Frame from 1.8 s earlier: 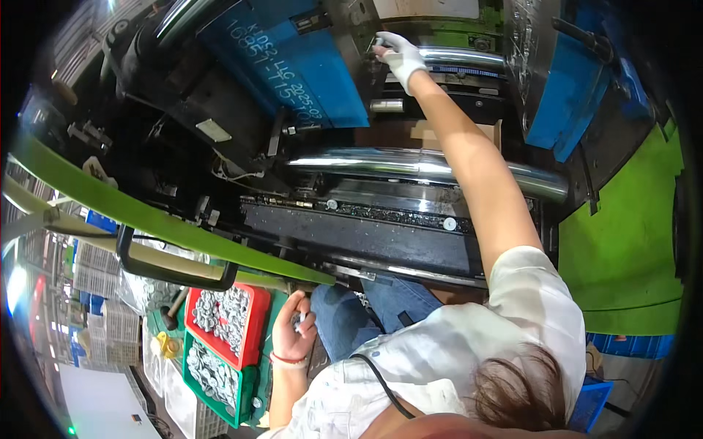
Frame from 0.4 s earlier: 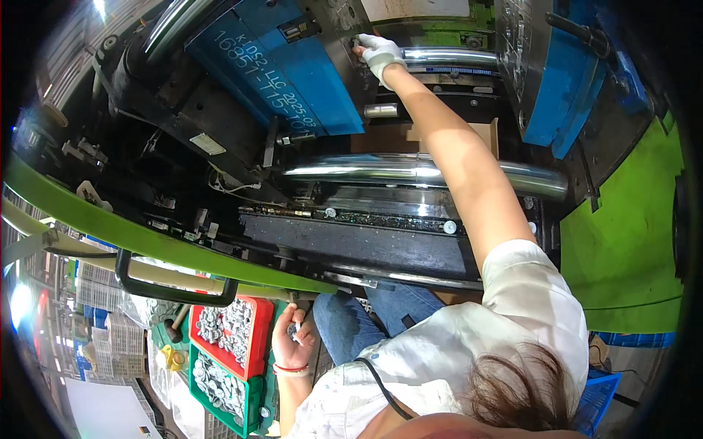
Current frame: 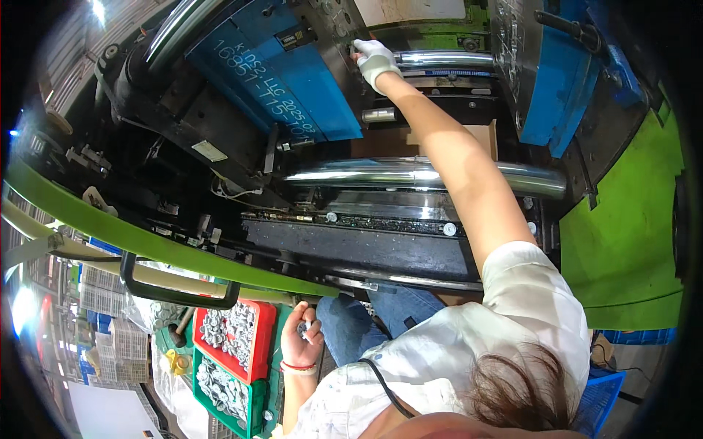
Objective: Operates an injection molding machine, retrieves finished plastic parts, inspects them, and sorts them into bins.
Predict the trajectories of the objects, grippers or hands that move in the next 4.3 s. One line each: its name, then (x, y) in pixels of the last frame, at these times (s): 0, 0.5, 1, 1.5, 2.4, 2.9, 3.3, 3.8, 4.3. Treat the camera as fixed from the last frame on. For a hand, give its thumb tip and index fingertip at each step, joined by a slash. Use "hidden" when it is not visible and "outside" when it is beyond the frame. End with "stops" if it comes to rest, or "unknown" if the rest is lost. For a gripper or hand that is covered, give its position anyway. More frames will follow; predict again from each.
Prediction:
gray plastic disc: (303, 328) (307, 325) (328, 302) (316, 244) (320, 237) (369, 44) (363, 41) (358, 38) (356, 37)
left hand: (298, 309)/(304, 306) (302, 306)/(308, 302) (318, 275)/(334, 274) (291, 251)/(328, 242) (314, 247)/(328, 244) (262, 290)/(276, 299) stops
right hand: (354, 55)/(353, 45) (353, 54)/(351, 48) (333, 123)/(324, 120) (324, 242)/(323, 235) (326, 243)/(313, 226) (365, 44)/(368, 34) (359, 41)/(361, 33) stops

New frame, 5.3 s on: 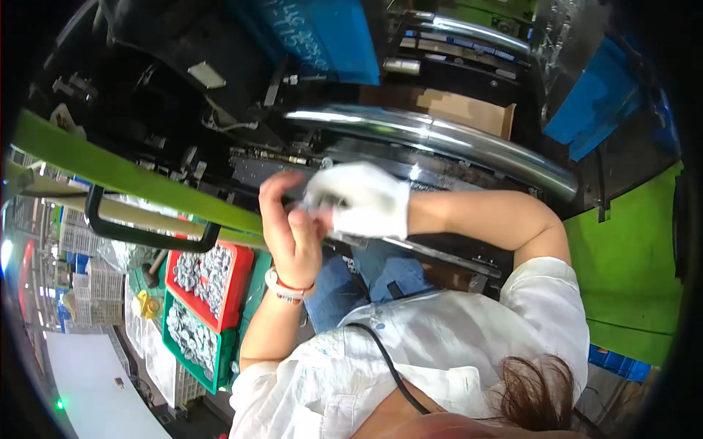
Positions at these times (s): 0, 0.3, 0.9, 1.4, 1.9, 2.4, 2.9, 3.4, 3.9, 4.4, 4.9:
gray plastic disc: (311, 207) (309, 174) (312, 185) outside outside outside outside outside outside hidden hidden
left hand: (290, 204)/(292, 180) (290, 185)/(301, 174) (293, 185)/(305, 181) (254, 229)/(264, 231) (237, 237)/(248, 244) (238, 232)/(251, 240) (241, 232)/(253, 239) (238, 232)/(251, 241) (240, 232)/(253, 241) (246, 231)/(259, 242) (225, 261)/(229, 226)
right hand: (320, 221)/(317, 208) (326, 187)/(319, 164) (323, 204)/(304, 165) outside outside outside outside outside outside outside (286, 256)/(274, 222)

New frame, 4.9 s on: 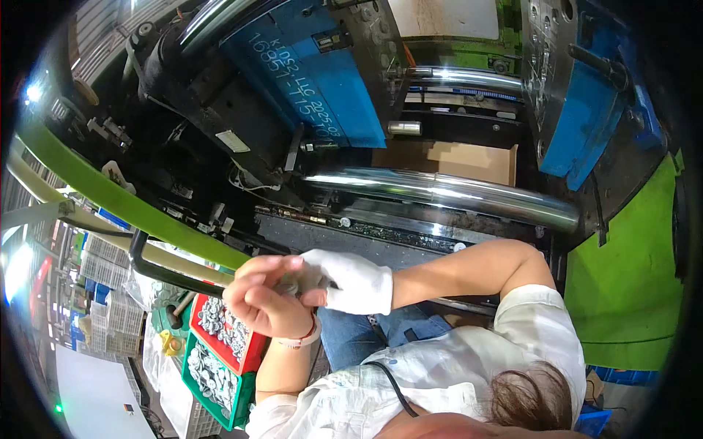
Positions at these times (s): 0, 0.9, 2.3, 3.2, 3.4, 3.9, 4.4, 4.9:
gray plastic disc: (289, 285) (311, 226) (389, 7) (380, 4) (377, 4) hidden hidden hidden
left hand: (252, 301)/(256, 274) (322, 238)/(300, 215) (185, 274)/(163, 268) (189, 274)/(160, 273) (190, 273)/(161, 272) (199, 266)/(160, 262) (248, 332)/(238, 328) (228, 385)/(226, 386)
right hand: (303, 302)/(294, 274) (332, 228)/(309, 210) (386, 6)/(386, 3) (377, 5)/(381, 2) (375, 5)/(380, 1) (420, 10)/(416, 5) (432, 137)/(438, 150) (418, 227)/(418, 200)

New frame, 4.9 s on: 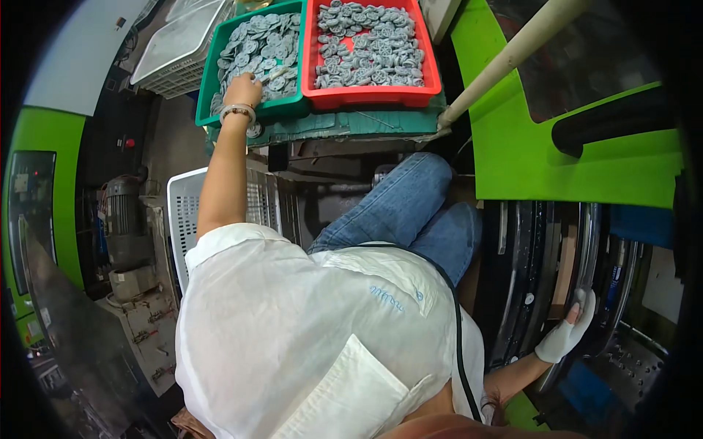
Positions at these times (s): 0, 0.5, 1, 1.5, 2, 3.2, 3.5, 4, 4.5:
gray plastic disc: (254, 130) (254, 130) (255, 131) (315, 129) (514, 261) (533, 275) (533, 284) (541, 276) (556, 286)
left hand: (257, 81)/(252, 78) (252, 103)/(249, 94) (252, 125)/(239, 123) (322, 141)/(314, 121) (493, 273)/(520, 251) (535, 257)/(527, 263) (532, 270)/(524, 278) (537, 264)/(531, 273) (543, 270)/(536, 278)
right hand: (582, 306)/(591, 292) (567, 313)/(579, 301) (557, 309)/(541, 310) (550, 302)/(538, 299) (521, 278)/(520, 247) (541, 290)/(538, 269) (541, 302)/(541, 270) (541, 303)/(548, 258) (555, 311)/(566, 271)

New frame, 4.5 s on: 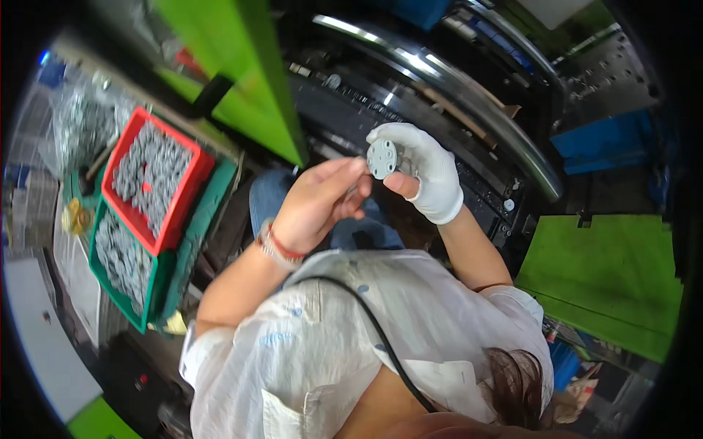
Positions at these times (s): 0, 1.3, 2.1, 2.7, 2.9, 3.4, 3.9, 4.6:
gray plastic disc: (381, 158) outside outside outside outside outside outside (348, 108)
left hand: (355, 165)/(370, 171) (248, 127)/(241, 121) (256, 127)/(243, 120) (260, 124)/(249, 120) (262, 124)/(248, 120) (260, 123)/(248, 119) (293, 164)/(298, 144) (324, 111)/(342, 117)
right hand: (400, 179)/(383, 131) outside outside outside outside outside outside (372, 106)/(360, 100)

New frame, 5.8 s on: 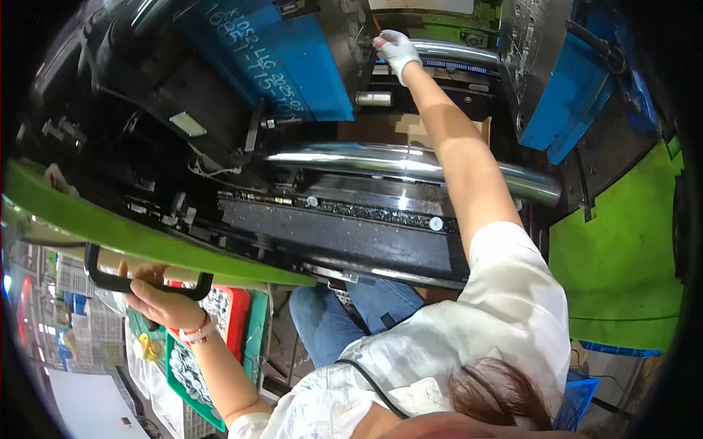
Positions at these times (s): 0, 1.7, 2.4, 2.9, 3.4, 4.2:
blue and yellow mallet: hidden hidden (531, 363) (528, 355) (528, 313) (444, 71)
left hand: (132, 285)/(125, 263) (141, 263)/(129, 258) (133, 241)/(129, 243) (130, 241)/(124, 239) (154, 265)/(148, 261) (157, 264)/(151, 260)
right hand: (373, 40)/(378, 34) (363, 65)/(362, 64) (514, 377)/(517, 383) (506, 374)/(508, 377) (503, 385)/(505, 379) (447, 93)/(413, 96)

